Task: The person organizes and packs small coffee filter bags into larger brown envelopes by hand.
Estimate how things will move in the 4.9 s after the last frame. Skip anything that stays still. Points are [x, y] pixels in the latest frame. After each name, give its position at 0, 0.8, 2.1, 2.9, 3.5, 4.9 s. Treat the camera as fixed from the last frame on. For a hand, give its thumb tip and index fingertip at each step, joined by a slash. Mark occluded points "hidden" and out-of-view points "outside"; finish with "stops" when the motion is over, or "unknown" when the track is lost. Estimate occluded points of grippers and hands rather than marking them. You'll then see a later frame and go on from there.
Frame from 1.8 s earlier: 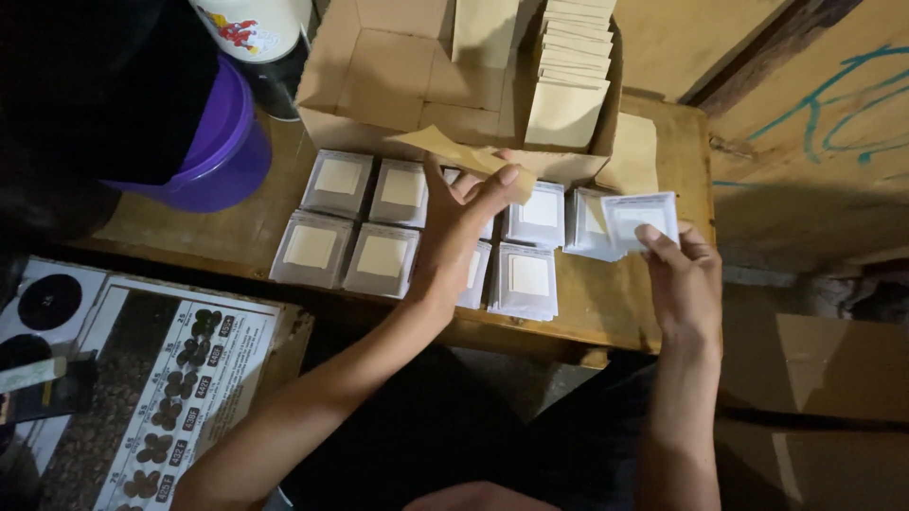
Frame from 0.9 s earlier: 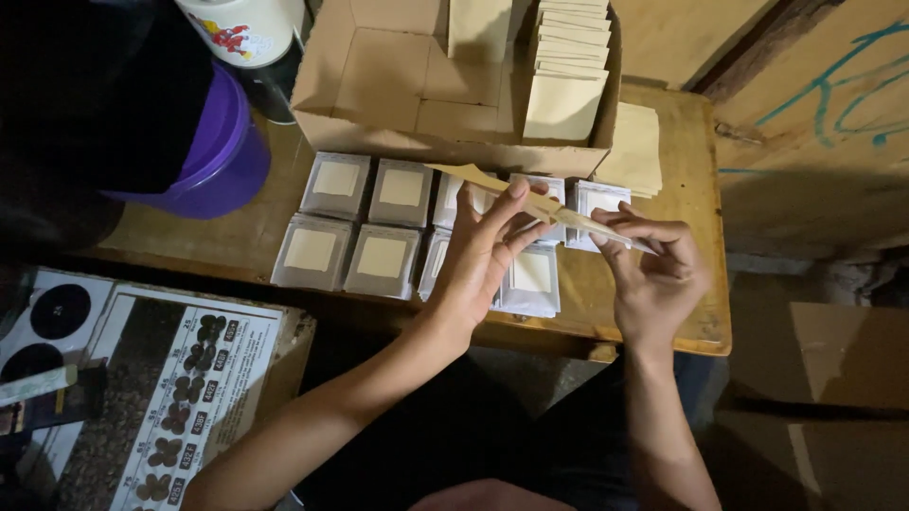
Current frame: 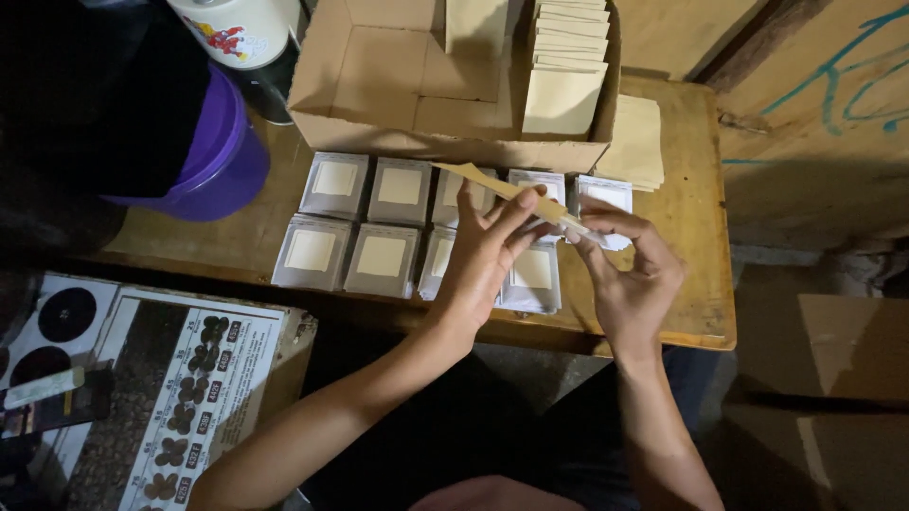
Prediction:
brown paper envelope: [508, 193] [514, 198] [563, 213] [546, 160] [561, 172] [468, 11]
left hand: [537, 189]/[474, 177] [548, 204]/[494, 177] [541, 210]/[537, 189] [530, 194]/[522, 166] [536, 190]/[541, 181] [422, 11]/[441, 5]
right hand: [569, 229]/[588, 216] [570, 234]/[582, 211] [594, 189]/[651, 109] [565, 201]/[573, 178] [592, 155]/[596, 156] outside/[515, 9]

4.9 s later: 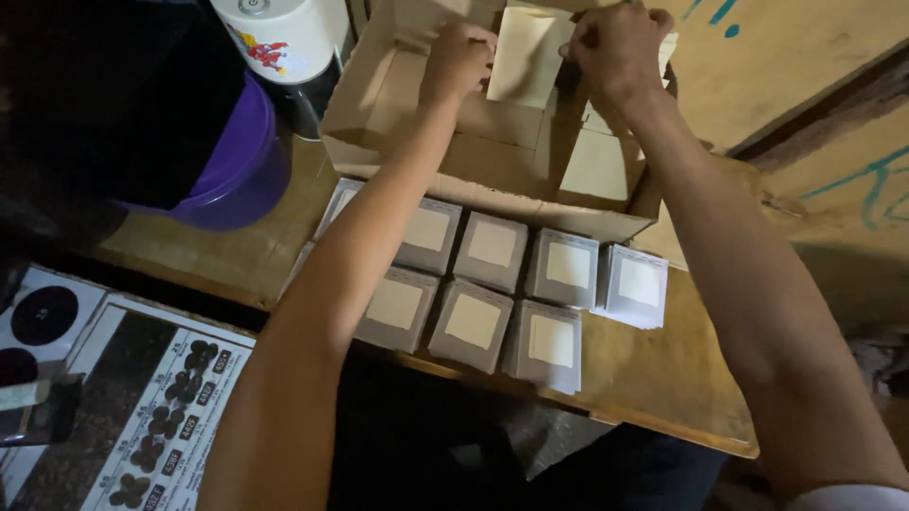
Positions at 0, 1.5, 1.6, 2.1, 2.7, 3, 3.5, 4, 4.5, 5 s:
brown paper envelope: [528, 57] [529, 58] [531, 57] [526, 58] [533, 57] [538, 129] stops
brown paper envelope: [665, 238] [665, 238] [665, 238] [665, 238] [665, 238] [665, 238] [719, 240] [755, 375] [636, 427] [594, 431]
left hand: [481, 50]/[501, 45] [491, 54]/[494, 36] [492, 54]/[494, 51] [496, 59]/[500, 46] [523, 49]/[512, 6] [588, 114]/[582, 76] [586, 265]/[592, 217] [616, 352]/[608, 299] [549, 370]/[551, 360] [530, 390]/[531, 376]
right hand: [584, 49]/[578, 61] [588, 37]/[611, 29] unknown

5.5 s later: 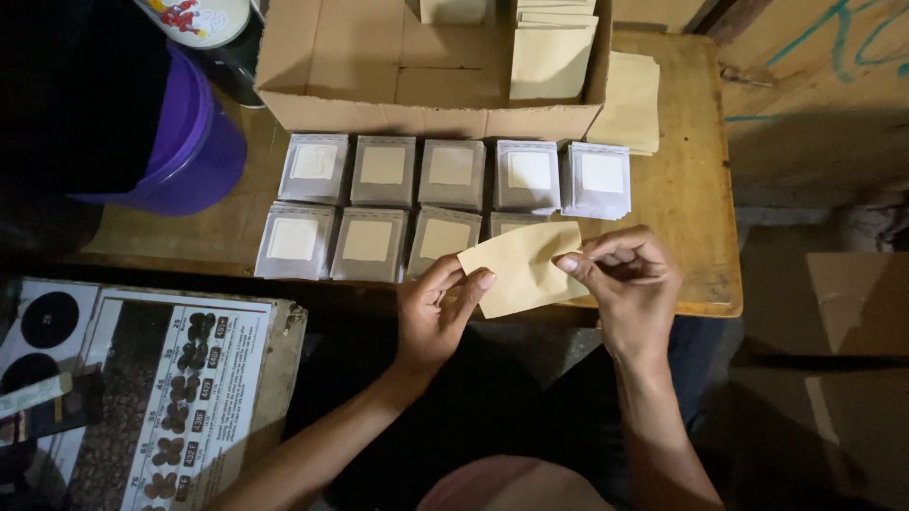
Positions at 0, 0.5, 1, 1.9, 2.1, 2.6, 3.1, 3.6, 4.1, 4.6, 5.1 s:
brown paper envelope: [523, 268] [515, 265] [517, 271] [528, 265] [531, 245] [446, 279] [458, 257] [462, 206] [436, 194] stops
white coffee filter bag: [601, 176] [601, 176] [601, 176] [601, 176] [601, 176] [601, 176] [601, 176] [601, 176] [607, 175] [639, 172] [586, 197]
left hand: [490, 276]/[489, 268] [479, 275]/[475, 269] [482, 274]/[479, 273] [485, 275]/[481, 264] [473, 268]/[458, 228] [477, 337]/[411, 190] [494, 299]/[424, 179] [470, 228]/[429, 149] [444, 211]/[406, 148] [432, 204]/[403, 155] [425, 199]/[405, 161]
right hand: [559, 256]/[596, 249] [543, 265]/[554, 267] [554, 276]/[554, 269] [580, 260]/[575, 267] [573, 274]/[571, 266] [488, 328]/[487, 317] [509, 308]/[506, 292] [628, 186]/[654, 171] [610, 184]/[642, 172] [639, 178]/[646, 177] [581, 220]/[604, 179]

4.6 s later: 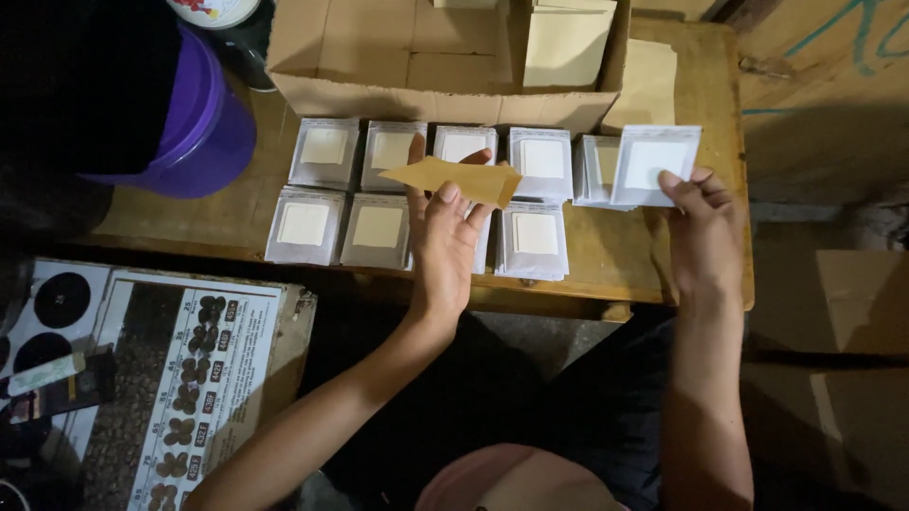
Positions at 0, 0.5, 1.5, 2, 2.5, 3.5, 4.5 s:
brown paper envelope: [454, 179] [453, 179] [485, 201] [482, 198] [499, 191] [557, 196] outside
white coffee filter bag: [655, 165] [601, 189] [565, 231] [549, 211] hidden hidden hidden
left hand: [450, 194]/[419, 143] [442, 188]/[420, 149] [498, 219]/[445, 152] [492, 204]/[453, 156] [507, 205]/[466, 163] [529, 187]/[519, 161] outside
right hand: [658, 170]/[665, 169] [599, 212]/[623, 170] [554, 229]/[564, 226] [551, 215]/[564, 207] [541, 207]/[579, 172] [555, 159]/[564, 134] outside

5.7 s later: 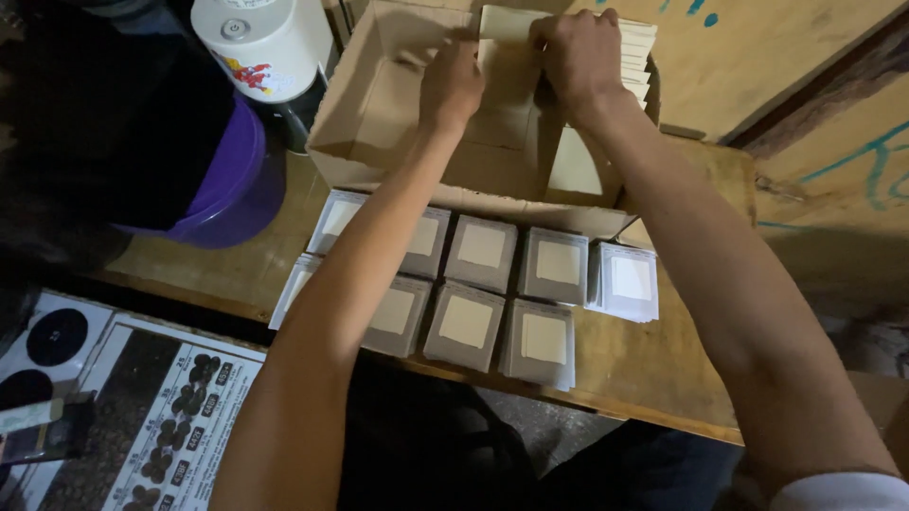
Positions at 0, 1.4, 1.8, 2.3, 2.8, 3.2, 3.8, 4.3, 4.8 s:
brown paper envelope: [636, 234] [679, 213] [705, 214] [744, 182] [584, 208] [539, 232] [531, 233] [532, 244] [586, 210]
left hand: [466, 65]/[476, 68] [540, 173]/[556, 153] [538, 232]/[551, 209] [556, 260]/[564, 232] [525, 227]/[519, 215] [483, 236]/[481, 227] [470, 235]/[473, 243] [467, 247]/[476, 248] [517, 202]/[512, 213]
right hand: [562, 55]/[540, 53] [676, 195]/[712, 195] [714, 189]/[743, 185] [765, 175]/[781, 179] [601, 196]/[636, 153] [577, 231]/[604, 174] [566, 226]/[598, 197] [563, 234]/[594, 210] [605, 205]/[635, 173]

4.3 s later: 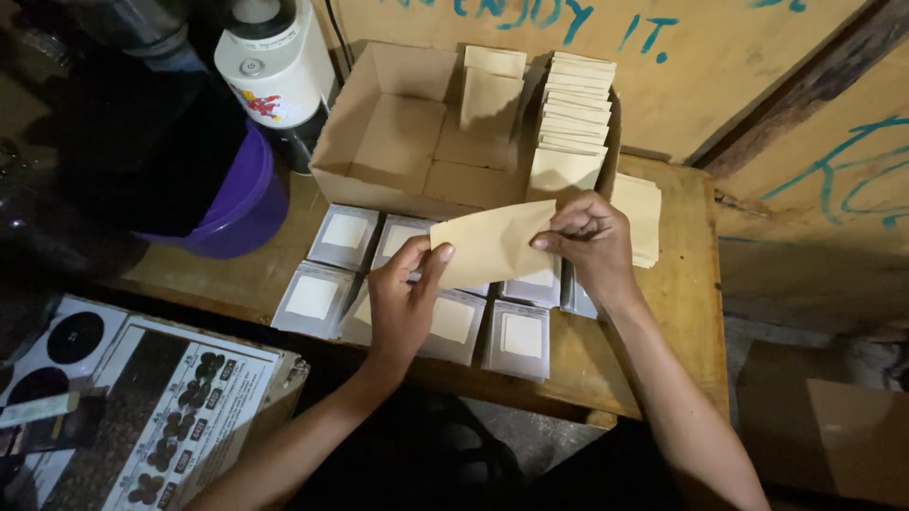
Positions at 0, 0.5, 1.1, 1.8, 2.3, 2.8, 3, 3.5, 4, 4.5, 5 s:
brown paper envelope: [493, 244] [526, 212] [530, 216] [525, 226] [529, 224] [509, 205] [463, 227] [469, 232] [447, 224] [446, 222] [441, 217]
left hand: [442, 250]/[450, 252] [479, 210]/[479, 221] [491, 226]/[478, 248] [476, 219]/[464, 257] [489, 247]/[473, 216] [480, 222]/[421, 171] [485, 226]/[426, 178] [470, 234]/[411, 169] [482, 241]/[412, 192] [476, 229]/[411, 199] [466, 228]/[398, 197]
right hand: [527, 241]/[553, 220] [562, 216]/[587, 189] [569, 207]/[570, 198] [572, 233]/[559, 235] [582, 227]/[563, 222] [527, 246]/[522, 209] [491, 278]/[483, 235] [507, 268]/[492, 251] [501, 267]/[491, 255] [625, 237]/[639, 232] [584, 300]/[638, 275]

